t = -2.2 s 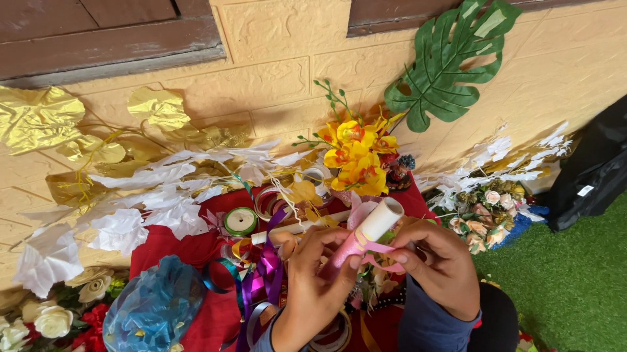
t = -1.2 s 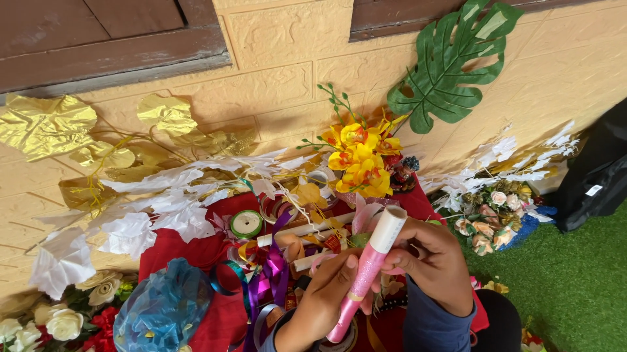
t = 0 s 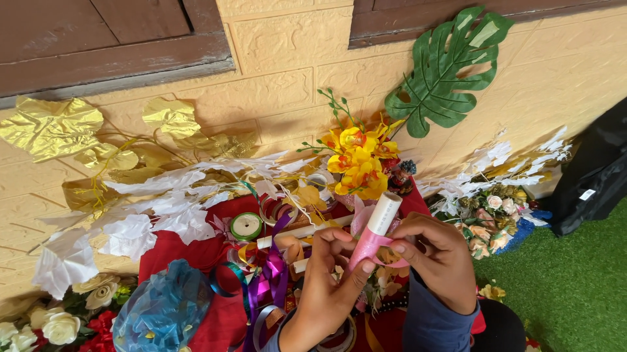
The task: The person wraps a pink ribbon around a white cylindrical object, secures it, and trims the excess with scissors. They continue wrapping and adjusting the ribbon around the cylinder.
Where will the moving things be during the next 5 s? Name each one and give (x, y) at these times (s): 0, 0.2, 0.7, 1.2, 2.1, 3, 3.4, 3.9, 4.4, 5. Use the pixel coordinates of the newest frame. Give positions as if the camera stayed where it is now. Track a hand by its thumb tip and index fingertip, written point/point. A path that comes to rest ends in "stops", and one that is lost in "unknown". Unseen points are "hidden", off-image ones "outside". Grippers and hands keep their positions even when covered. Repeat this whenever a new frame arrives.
white tube wrapped in pink: (368, 245) (370, 247) (361, 241) (363, 262) (360, 257) (363, 248) (366, 251) (360, 265) (361, 268) (360, 275)
pink ribbon: (390, 246) (388, 253) (378, 247) (383, 249) (382, 250) (385, 250) (382, 248) (383, 250) (387, 254) (377, 258)
left hand: (371, 263)/(352, 242) (363, 261)/(356, 243) (350, 251)/(350, 234) (352, 255)/(360, 245) (361, 259)/(371, 241) (362, 254)/(368, 234) (359, 257)/(376, 234) (352, 251)/(378, 242) (353, 251)/(383, 253) (373, 275)/(390, 265)
right hand: (395, 244)/(390, 239) (391, 247)/(383, 235) (385, 248)/(377, 242) (394, 244)/(385, 241) (393, 249)/(386, 244) (398, 246)/(393, 243) (394, 242)/(386, 234) (394, 242)/(389, 236) (392, 241)/(387, 233) (392, 252)/(379, 241)

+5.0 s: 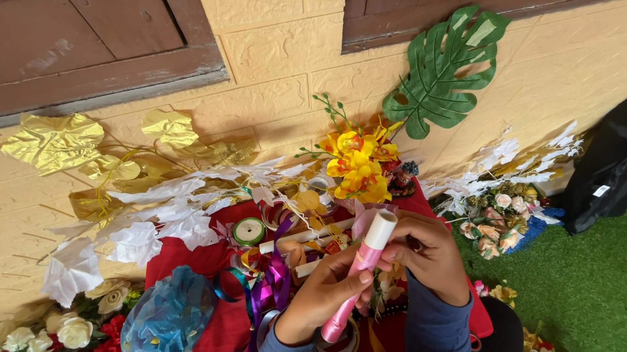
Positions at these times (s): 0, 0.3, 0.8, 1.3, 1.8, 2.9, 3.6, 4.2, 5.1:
white tube wrapped in pink: (359, 274) (359, 274) (359, 266) (360, 271) (360, 270) (358, 257) (356, 271) (357, 269) (359, 265)
pink ribbon: (374, 256) (384, 253) (381, 254) (394, 264) (388, 261) (384, 259) (380, 257) (375, 254) (382, 258)
left hand: (371, 274)/(389, 263) (364, 274)/(371, 233) (357, 258)/(374, 243) (355, 257)/(376, 247) (375, 277)/(370, 237) (361, 257)/(371, 243) (356, 260)/(372, 254) (364, 273)/(377, 252) (353, 257)/(367, 241)
right hand: (388, 250)/(376, 239) (392, 247)/(382, 236) (391, 248)/(388, 240) (395, 247)/(390, 239) (390, 246)/(386, 238) (392, 251)/(388, 246) (387, 249)/(378, 233) (387, 245)/(378, 235) (392, 244)/(384, 240)

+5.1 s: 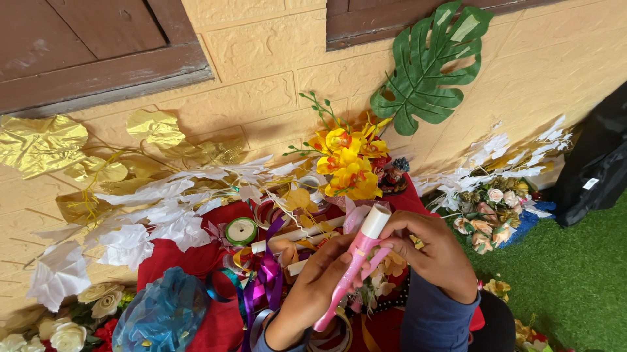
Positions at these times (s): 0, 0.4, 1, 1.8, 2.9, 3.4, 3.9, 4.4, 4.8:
white tube wrapped in pink: (355, 262) (351, 259) (351, 262) (358, 276) (361, 280) (354, 251) (352, 258) (349, 267) (343, 239)
pink ribbon: (377, 254) (375, 254) (383, 255) (381, 253) (373, 268) (371, 250) (373, 251) (373, 251) (371, 241)
left hand: (349, 254)/(362, 238) (367, 276)/(364, 246) (362, 272)/(356, 241) (357, 266)/(381, 249) (365, 274)/(385, 276) (363, 258)/(355, 240) (353, 255)/(363, 240) (352, 250)/(363, 245) (352, 245)/(347, 224)
right hand: (386, 240)/(379, 236) (386, 242)/(374, 237) (402, 244)/(396, 246) (393, 243)/(383, 230) (392, 261)/(366, 247) (376, 243)/(363, 224) (378, 242)/(369, 237) (380, 243)/(371, 239) (381, 240)/(375, 241)

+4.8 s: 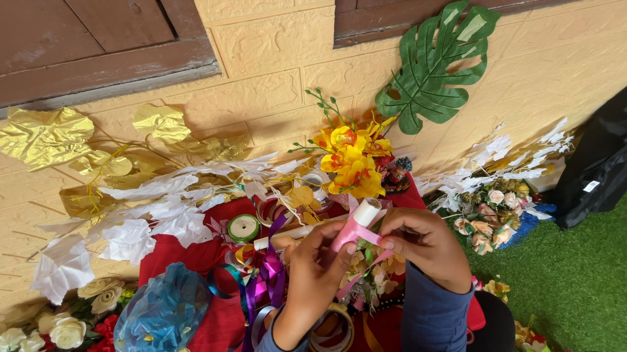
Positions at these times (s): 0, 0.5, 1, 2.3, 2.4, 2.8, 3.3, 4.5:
white tube wrapped in pink: (346, 239) (350, 245) (352, 248) (347, 252) (346, 252) (341, 250) (336, 241) (333, 240)
pink ribbon: (373, 241) (391, 218) (397, 210) (394, 225) (397, 218) (371, 257) (346, 258) (353, 249)
left hand: (355, 244)/(350, 224) (366, 253)/(352, 226) (364, 257)/(358, 232) (360, 262)/(353, 236) (360, 261)/(352, 236) (358, 258)/(349, 230) (340, 250)/(331, 218) (335, 251)/(326, 235)
right hand: (384, 240)/(378, 240) (405, 217)/(399, 217) (411, 202)/(407, 192) (406, 221)/(401, 226) (408, 219)/(406, 226) (407, 208)/(411, 181) (352, 266)/(348, 248) (358, 247)/(354, 243)

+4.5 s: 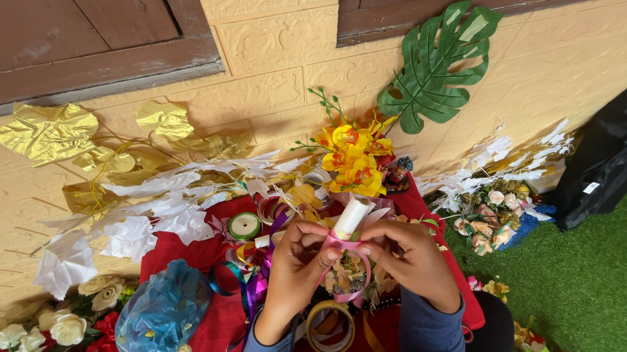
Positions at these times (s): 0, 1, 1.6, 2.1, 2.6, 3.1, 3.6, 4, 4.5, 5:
white tube wrapped in pink: (336, 241) (332, 261) (338, 261) (340, 253) (340, 258) (338, 250) (340, 252) (343, 246) (340, 235) (339, 249)
pink ribbon: (356, 249) (357, 243) (358, 250) (360, 249) (361, 253) (366, 239) (368, 236) (367, 241) (362, 237) (362, 235)
left hand: (338, 251)/(328, 235) (328, 238)/(330, 220) (351, 254)/(348, 238) (343, 241)/(350, 222) (355, 254)/(339, 221) (343, 241)/(345, 224) (346, 245)/(335, 218) (340, 244)/(335, 220) (336, 236)/(326, 217) (336, 239)/(332, 211)
right hand: (361, 247)/(357, 243) (366, 239)/(361, 234) (363, 235)/(359, 230) (363, 238)/(360, 232) (364, 235)/(363, 228) (368, 231)/(366, 228) (369, 227)/(367, 222) (367, 230)/(362, 224) (366, 239)/(363, 239) (366, 231)/(364, 227)

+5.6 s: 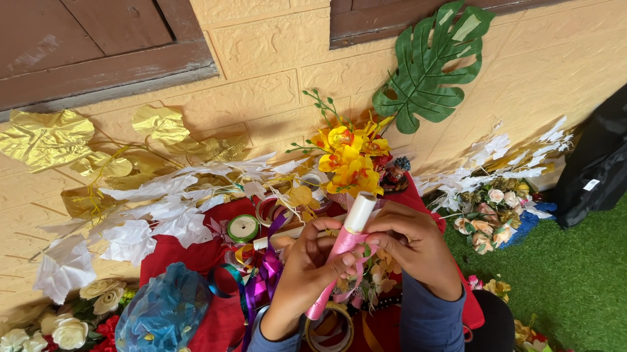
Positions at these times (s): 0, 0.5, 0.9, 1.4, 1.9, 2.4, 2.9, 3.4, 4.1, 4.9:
white tube wrapped in pink: (341, 254) (341, 262) (340, 265) (343, 256) (343, 263) (347, 246) (347, 243) (341, 253) (339, 254) (338, 259)
left hand: (352, 257)/(344, 230) (347, 260)/(352, 243) (353, 271)/(358, 243) (340, 250)/(356, 237) (357, 263)/(360, 248) (347, 251)/(359, 244) (341, 242)/(359, 231) (356, 259)/(363, 240) (348, 250)/(348, 225) (342, 245)/(354, 226)

